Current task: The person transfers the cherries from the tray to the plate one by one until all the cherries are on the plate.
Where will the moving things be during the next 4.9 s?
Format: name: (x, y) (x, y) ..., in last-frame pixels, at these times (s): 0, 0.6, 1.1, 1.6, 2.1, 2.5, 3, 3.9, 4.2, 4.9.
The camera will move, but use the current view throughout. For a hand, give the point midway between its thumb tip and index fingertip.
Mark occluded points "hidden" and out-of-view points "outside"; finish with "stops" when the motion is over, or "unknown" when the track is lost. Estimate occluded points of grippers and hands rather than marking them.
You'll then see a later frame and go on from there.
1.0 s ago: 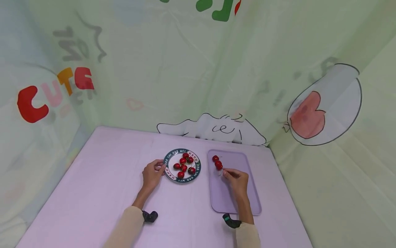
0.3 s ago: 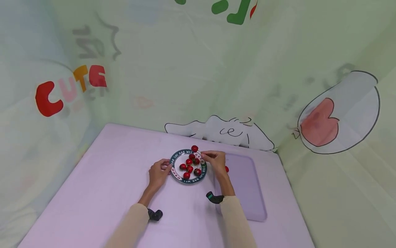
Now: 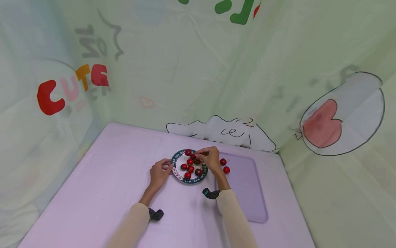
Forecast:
red cherry: (226, 170) (226, 170) (226, 170) (226, 170) (226, 170) (226, 170) (226, 170) (226, 168) (217, 160) (197, 155)
right hand: (205, 154) (202, 155) (202, 155) (229, 155) (244, 172) (241, 175) (238, 175) (239, 171) (231, 164) (212, 156)

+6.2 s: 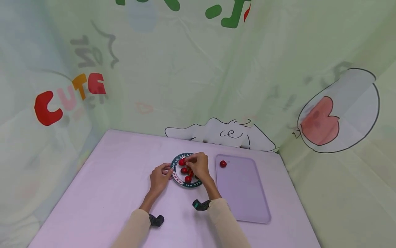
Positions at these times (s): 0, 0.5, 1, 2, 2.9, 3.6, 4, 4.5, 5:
dark red cherry: (223, 164) (223, 164) (223, 164) (223, 164) (223, 164) (222, 163) (224, 159) (220, 154) (211, 154)
right hand: (195, 160) (193, 161) (195, 161) (232, 155) (238, 162) (238, 162) (239, 162) (234, 158) (226, 158)

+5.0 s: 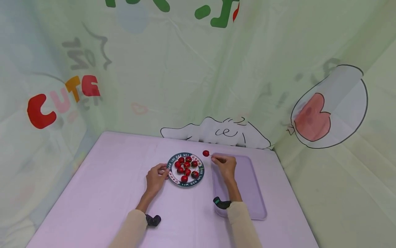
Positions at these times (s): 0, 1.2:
dark red cherry: (206, 153) (180, 173)
right hand: (221, 156) (196, 170)

